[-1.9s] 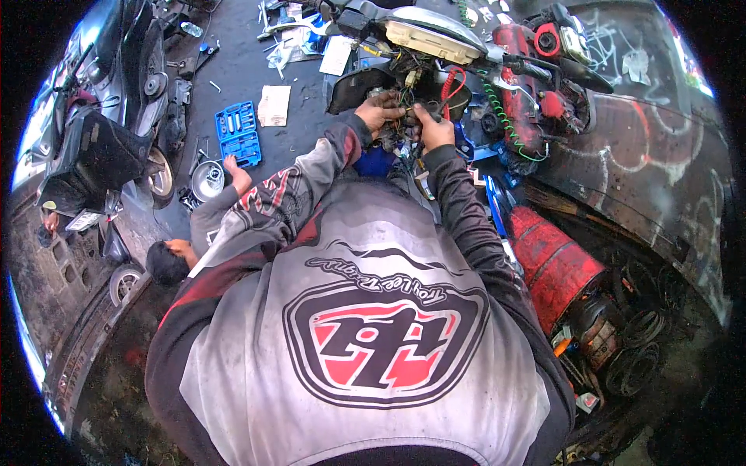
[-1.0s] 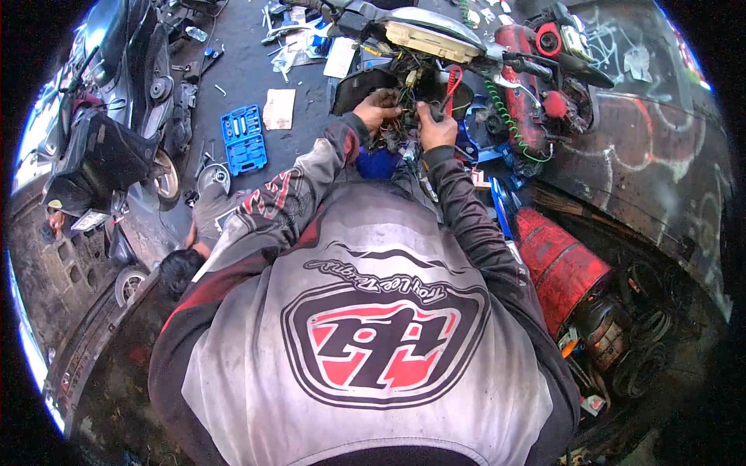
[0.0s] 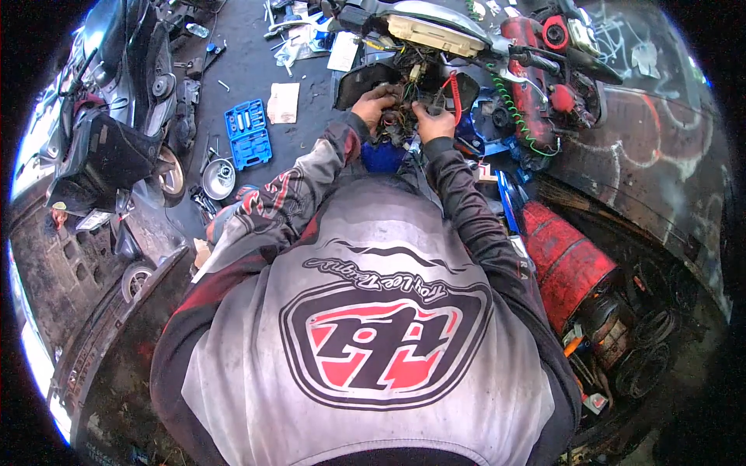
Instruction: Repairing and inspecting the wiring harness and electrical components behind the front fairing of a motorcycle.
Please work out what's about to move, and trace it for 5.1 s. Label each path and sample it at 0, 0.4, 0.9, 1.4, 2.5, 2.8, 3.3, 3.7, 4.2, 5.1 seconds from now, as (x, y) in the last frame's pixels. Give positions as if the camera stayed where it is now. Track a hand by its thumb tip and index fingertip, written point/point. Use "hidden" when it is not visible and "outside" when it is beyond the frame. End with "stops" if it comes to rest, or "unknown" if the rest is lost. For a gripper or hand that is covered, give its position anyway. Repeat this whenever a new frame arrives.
circuit test probe with red coiled cord: (435, 107) (439, 106) (439, 90) (443, 85) (459, 96) (452, 94) (447, 100) (448, 103) (470, 104) (471, 105)
left hand: (395, 99)/(402, 91) (404, 94)/(405, 91) (393, 84)/(391, 75) (396, 79)/(390, 68) (387, 90)/(391, 86) (378, 87)/(383, 87) (383, 83)/(385, 85) (384, 80)/(387, 83) (383, 85)/(378, 78) (400, 88)/(410, 81)
right hand: (414, 103)/(420, 107) (418, 103)/(426, 107) (415, 82)/(429, 86) (417, 87)/(427, 82) (473, 84)/(463, 82) (457, 93)/(456, 89) (440, 100)/(444, 94) (442, 100)/(438, 99) (468, 99)/(468, 101) (461, 100)/(467, 104)

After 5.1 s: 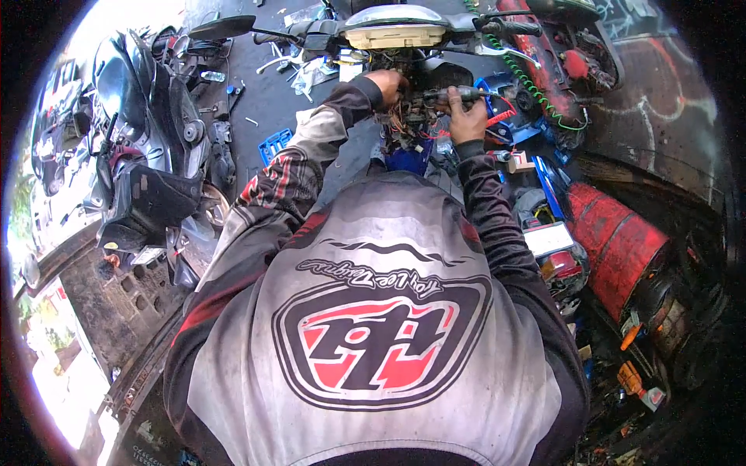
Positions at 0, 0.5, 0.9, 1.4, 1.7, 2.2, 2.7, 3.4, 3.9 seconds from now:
circuit test probe with red coiled cord: (462, 93) (459, 92) (465, 91) (472, 104) (475, 105) (477, 110) (478, 113) (486, 111) (478, 119)
left hand: (394, 95)/(403, 85) (394, 96)/(403, 86) (397, 91)/(405, 84) (389, 119)/(383, 115) (398, 119)/(392, 114) (390, 118)/(386, 109) (403, 128)/(391, 113) (393, 124)/(382, 110) (387, 117)/(381, 106)
right hand: (449, 90)/(460, 93) (444, 92)/(455, 92) (453, 91)/(462, 91) (464, 102)/(470, 102) (467, 103)/(473, 105) (467, 110)/(472, 111) (469, 112)/(476, 112) (477, 108)/(480, 109) (484, 106)/(483, 102)

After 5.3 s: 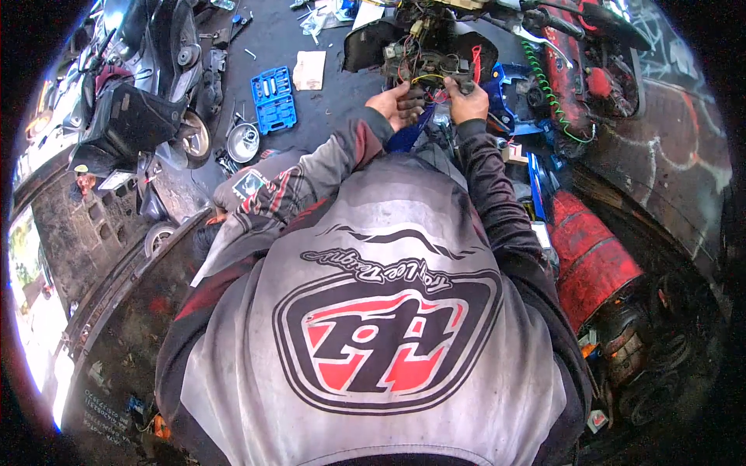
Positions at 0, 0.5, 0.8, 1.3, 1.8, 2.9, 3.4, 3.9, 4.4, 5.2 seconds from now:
circuit test probe with red coiled cord: (464, 86) (465, 93) (467, 91) (466, 96) (459, 92) (460, 99) (438, 89) (446, 83) (444, 84) (446, 90)
left hand: (404, 82)/(414, 95) (422, 86)/(430, 89) (412, 98)/(420, 99) (401, 98)/(401, 102) (401, 108)/(401, 112) (414, 85)/(411, 76) (403, 103)/(399, 96) (396, 104)/(393, 96) (387, 97)/(384, 94) (392, 94)/(387, 89)
right hand: (448, 80)/(452, 81) (446, 90)/(451, 89) (448, 87)/(455, 87) (448, 92)/(451, 93) (441, 86)/(444, 88) (442, 92)/(445, 90) (418, 86)/(432, 83) (427, 84)/(433, 80) (429, 83)/(440, 78) (427, 92)/(434, 90)

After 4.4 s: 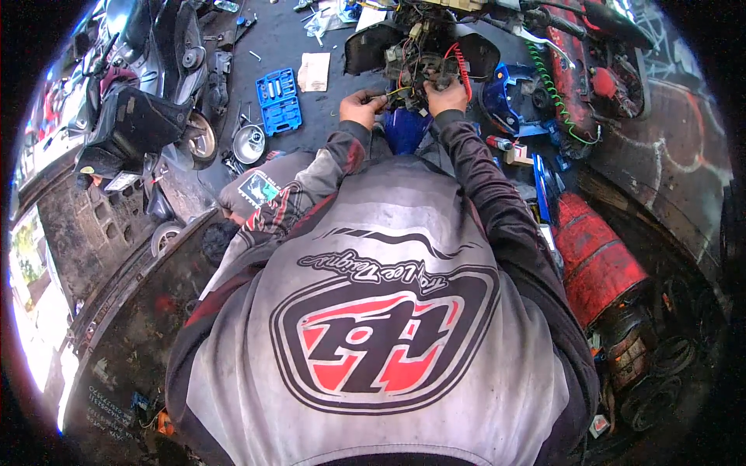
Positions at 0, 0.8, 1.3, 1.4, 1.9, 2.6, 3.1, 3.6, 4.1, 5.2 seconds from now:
circuit test probe with red coiled cord: (442, 83) (443, 89) (458, 91) (462, 91) (475, 91) (488, 81) (498, 86) (504, 84) (443, 64) (467, 68)
motorcycle wiring harness bundle: (408, 83) (407, 79) (408, 79) (408, 79) (411, 74) (412, 68) (415, 69) (417, 67) (412, 64) (413, 62)
left hand: (383, 96)/(381, 94) (388, 93)/(384, 89) (383, 87)/(380, 79) (380, 83)/(377, 76) (390, 57)/(386, 54) (392, 55)/(388, 52) (384, 55)/(380, 54) (383, 45)/(380, 45) (408, 36)/(406, 34) (397, 36)/(399, 35)
right hand: (426, 81)/(438, 77) (423, 91)/(431, 89) (439, 87)/(443, 87) (444, 86)/(447, 86) (458, 83)/(460, 84) (471, 72)/(473, 73) (486, 76)/(487, 75) (490, 73)/(491, 74) (424, 64)/(442, 57) (447, 61)/(458, 65)

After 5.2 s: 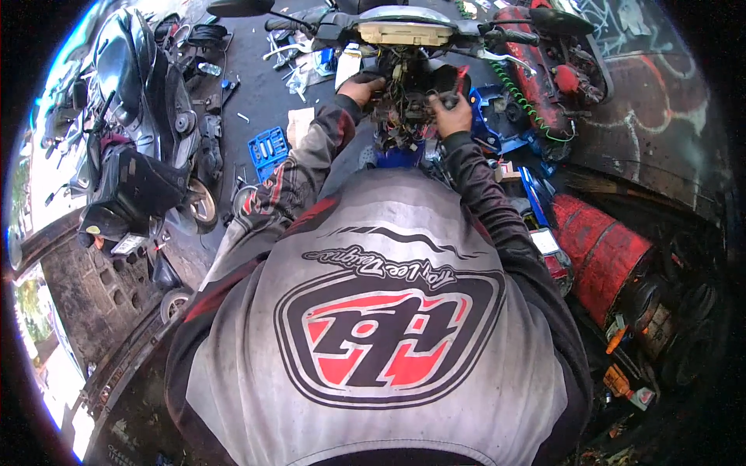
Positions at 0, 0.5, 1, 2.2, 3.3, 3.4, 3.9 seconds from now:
circuit test probe with red coiled cord: (449, 101) (471, 117) (470, 118) (432, 115) stops
motorcycle wiring harness bundle: (400, 105) (398, 114) (400, 118) stops
left hand: (383, 82)/(383, 81) (365, 125)/(366, 123) (383, 136)/(381, 134) (400, 139)/(392, 131) (402, 140)/(397, 137) stops
right hand: (431, 98)/(440, 100) (455, 110)/(459, 115) (454, 111)/(458, 115) (409, 117)/(422, 111) (409, 122)/(416, 113) (411, 120)/(419, 113) (414, 117)/(420, 114)

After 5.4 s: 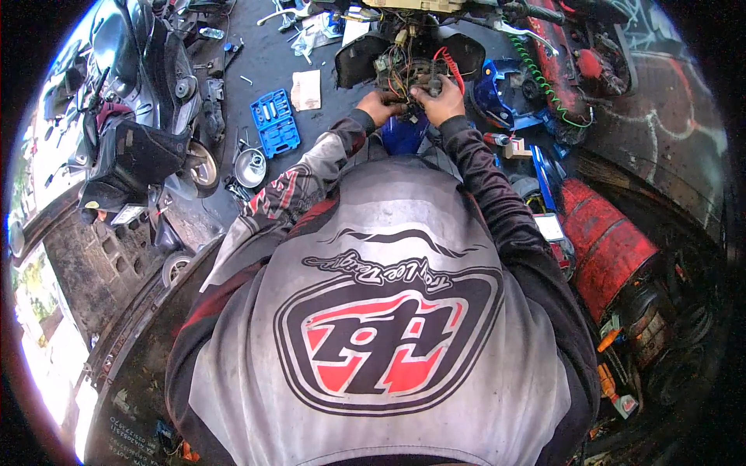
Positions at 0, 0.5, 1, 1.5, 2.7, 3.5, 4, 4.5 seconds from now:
circuit test probe with red coiled cord: (434, 86) (435, 87) (437, 85) (446, 79) (434, 72) (427, 73) (440, 73) (446, 73)
left hand: (404, 108)/(400, 102) (404, 106)/(401, 100) (381, 77)/(381, 74) (379, 55)/(384, 53) (409, 63)/(403, 50) (406, 67)/(407, 54) (410, 68)/(414, 57) (411, 70)/(418, 56)
right hand: (414, 90)/(427, 81) (414, 90)/(428, 81) (416, 89)/(427, 80) (426, 78)/(434, 74) (424, 73)/(440, 57) (418, 73)/(430, 56) (424, 74)/(439, 65) (427, 72)/(437, 70)

